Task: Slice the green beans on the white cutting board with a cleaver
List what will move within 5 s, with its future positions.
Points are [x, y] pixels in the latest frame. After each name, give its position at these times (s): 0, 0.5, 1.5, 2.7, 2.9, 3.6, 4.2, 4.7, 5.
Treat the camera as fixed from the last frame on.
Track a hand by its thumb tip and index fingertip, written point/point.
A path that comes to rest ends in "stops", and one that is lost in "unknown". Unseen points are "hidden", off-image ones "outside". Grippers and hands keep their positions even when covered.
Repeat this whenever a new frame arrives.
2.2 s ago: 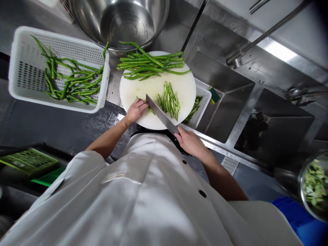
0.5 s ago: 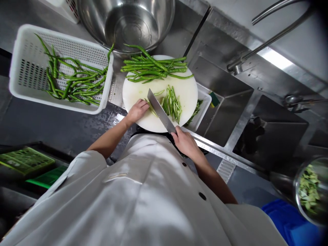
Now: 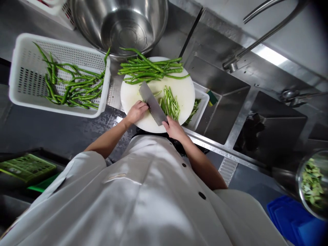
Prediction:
steel cleaver: [153, 105] [159, 104] [167, 121] [152, 111] [153, 108] [156, 114] [156, 111] [159, 118] [152, 108]
green bean: [140, 55] [139, 53] [143, 100] [135, 103] [134, 105] [138, 108] [132, 105] [144, 110] [144, 110]
left hand: [146, 108]/[148, 110] [153, 60]/[150, 63] [150, 113]/[154, 113] [146, 114]/[149, 114] [140, 110]/[143, 110] [143, 111]/[146, 111] [134, 107]/[136, 106] [143, 110]/[146, 111] [142, 110]/[146, 111]
right hand: [165, 124]/[164, 122] [166, 122]/[166, 122] [180, 139]/[180, 137] [165, 130]/[166, 126] [165, 125]/[165, 123] [167, 131]/[169, 127] [166, 130]/[168, 124] [172, 137]/[173, 135] [163, 129]/[165, 124]

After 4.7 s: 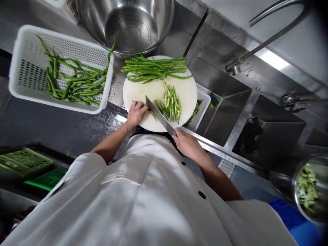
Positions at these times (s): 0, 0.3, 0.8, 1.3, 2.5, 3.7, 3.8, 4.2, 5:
steel cleaver: [160, 116] [155, 106] [153, 108] [153, 110] [169, 107] [163, 116] [157, 110] [166, 109] [163, 112]
green bean: hidden hidden hidden hidden [150, 73] [146, 107] [145, 106] [146, 108] [148, 112]
left hand: [144, 108]/[148, 109] [144, 108]/[148, 109] [143, 108]/[147, 109] [143, 108]/[147, 109] [154, 76]/[155, 76] [148, 109]/[151, 111] [148, 110]/[151, 111] [143, 106]/[146, 108] [146, 110]/[149, 109]
right hand: [173, 136]/[174, 134] [164, 128]/[166, 123] [165, 127]/[167, 122] [164, 128]/[165, 124] [176, 126]/[175, 126] [174, 135]/[175, 131] [169, 131]/[170, 127] [175, 128]/[175, 123] [174, 133]/[174, 128]

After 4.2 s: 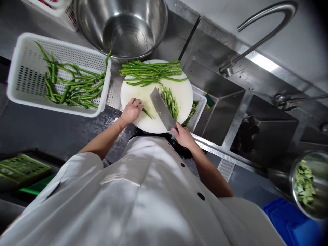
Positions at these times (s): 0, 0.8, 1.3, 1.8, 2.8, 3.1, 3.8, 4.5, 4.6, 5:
steel cleaver: [163, 111] [160, 114] [159, 115] [156, 117] [151, 113] [143, 105] [165, 108] [163, 118] [163, 117] [154, 112]
green bean: hidden hidden hidden hidden hidden hidden [138, 75] [133, 106] [132, 109] [133, 113]
left hand: [141, 108]/[143, 110] [144, 112]/[147, 111] [142, 110]/[145, 109] [143, 110]/[146, 111] [136, 107]/[139, 108] [136, 109]/[140, 110] [142, 80]/[142, 81] [141, 109]/[144, 110] [140, 108]/[142, 109] [144, 112]/[146, 112]
right hand: [173, 129]/[173, 124] [171, 134]/[172, 129] [171, 134]/[172, 131] [167, 137]/[167, 134] [168, 130]/[168, 125] [158, 122]/[158, 119] [173, 126]/[171, 125] [175, 136]/[175, 134] [175, 137]/[175, 134] [165, 133]/[166, 129]

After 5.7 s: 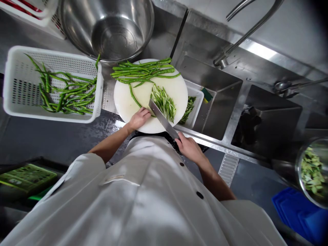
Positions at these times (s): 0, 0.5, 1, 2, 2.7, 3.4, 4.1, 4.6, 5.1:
steel cleaver: [163, 120] [160, 117] [162, 126] [146, 112] [140, 107] [148, 112] [146, 116] [162, 110] [159, 118]
green bean: [137, 101] [137, 100] [133, 103] [135, 109] [134, 108] [139, 110] hidden hidden hidden
green bean: hidden hidden hidden hidden hidden hidden hidden [137, 88] [140, 113]
left hand: [149, 115]/[151, 117] [149, 116]/[153, 116] [131, 102]/[132, 101] [139, 113]/[143, 114] [136, 112]/[139, 112] [134, 107]/[137, 108] [130, 88]/[132, 87] [135, 90]/[136, 88] [139, 114]/[142, 114]
right hand: [177, 139]/[176, 136] [174, 133]/[173, 131] [179, 141]/[178, 140] [165, 128]/[165, 125] [154, 123]/[155, 120] [162, 130]/[164, 127] [159, 131]/[159, 130] [172, 128]/[170, 126] [175, 136]/[175, 133]

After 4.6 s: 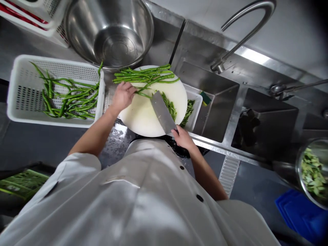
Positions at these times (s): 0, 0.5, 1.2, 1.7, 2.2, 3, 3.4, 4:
steel cleaver: [163, 113] [160, 121] [147, 117] [145, 116] [149, 114] [151, 119] [148, 116] [148, 116]
green bean: [138, 93] [141, 116] [137, 114] [134, 113] [136, 113] [142, 116] [143, 117] hidden
left hand: [136, 94]/[138, 93] [141, 118]/[143, 117] [139, 117]/[142, 118] [138, 117]/[141, 118] [132, 112]/[135, 112] [137, 113]/[140, 114] [136, 113]/[140, 115] [122, 84]/[124, 78]
right hand: [173, 131]/[171, 130] [176, 139]/[176, 136] [163, 134]/[163, 130] [158, 130]/[158, 127] [161, 130]/[162, 125] [165, 138]/[167, 135] [158, 131]/[159, 127] [161, 133]/[160, 132]

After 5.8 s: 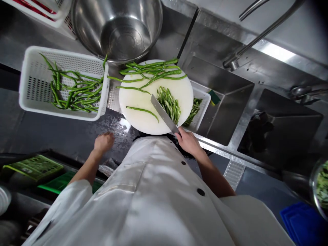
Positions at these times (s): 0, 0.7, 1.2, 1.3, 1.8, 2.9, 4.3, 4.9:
steel cleaver: [165, 115] [157, 114] [149, 110] [149, 110] [144, 110] [155, 112] [148, 110] [145, 106]
green bean: [143, 110] [140, 110] [136, 109] [136, 108] [139, 110] hidden hidden hidden
green bean: [134, 88] [134, 88] [134, 88] [134, 88] [134, 88] [132, 89] [139, 108] [138, 106]
left hand: [141, 120]/[141, 119] [147, 114]/[150, 114] [145, 115]/[147, 117] [141, 113]/[143, 114] [135, 109]/[138, 110] [132, 87]/[132, 89] [141, 111]/[145, 112] [135, 103]/[138, 104]
right hand: [177, 134]/[177, 131] [171, 134]/[172, 130] [166, 126]/[166, 124] [165, 125]/[165, 124] [161, 125]/[163, 123] [165, 129]/[165, 128] [160, 130]/[161, 126] [157, 125]/[159, 121]

